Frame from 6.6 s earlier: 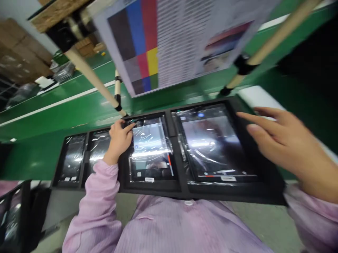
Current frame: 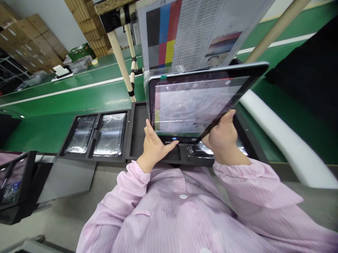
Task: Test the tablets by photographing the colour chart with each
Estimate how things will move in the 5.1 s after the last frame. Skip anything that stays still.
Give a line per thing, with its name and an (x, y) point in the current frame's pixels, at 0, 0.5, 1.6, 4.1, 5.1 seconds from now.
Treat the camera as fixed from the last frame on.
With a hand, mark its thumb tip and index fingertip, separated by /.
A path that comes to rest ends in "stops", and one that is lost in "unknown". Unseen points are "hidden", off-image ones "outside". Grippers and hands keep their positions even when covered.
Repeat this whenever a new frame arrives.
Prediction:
black tablet with protective film: (193, 105) (179, 120) (162, 122) (168, 124) (168, 124)
left hand: (177, 142)/(146, 119) (137, 127)/(137, 118) (136, 120)/(135, 115) (167, 106)/(171, 108) (167, 108)/(169, 109)
right hand: (237, 107)/(203, 108) (226, 112)/(223, 76) (233, 123)/(223, 114) unknown

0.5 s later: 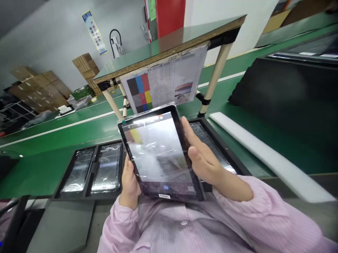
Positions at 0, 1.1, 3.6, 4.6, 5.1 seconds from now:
black tablet with protective film: (158, 153) (150, 155) (133, 175) stops
black tablet with protective film: (209, 144) (209, 144) (209, 144) (209, 144) (199, 139)
left hand: (129, 159)/(129, 150) (129, 152)/(128, 146) (156, 134)/(160, 135) (157, 136)/(159, 136) (161, 147)/(166, 146)
right hand: (188, 145)/(181, 119) (207, 147)/(201, 138) unknown

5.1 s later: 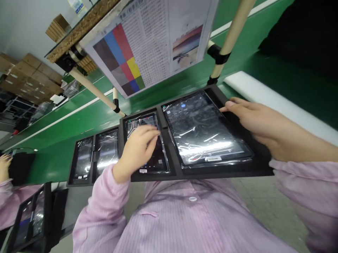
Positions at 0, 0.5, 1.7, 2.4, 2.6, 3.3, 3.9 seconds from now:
black tablet with protective film: (203, 130) (206, 128) (154, 110) (153, 113) (156, 109) stops
left hand: (155, 135)/(162, 133) (154, 168)/(164, 169) (162, 149)/(120, 140) unknown
right hand: (225, 100)/(220, 111) (221, 123)/(226, 100) (193, 109)/(168, 108) (193, 113)/(171, 119) (194, 113)/(170, 117) (196, 112)/(173, 114) (196, 113)/(172, 114)

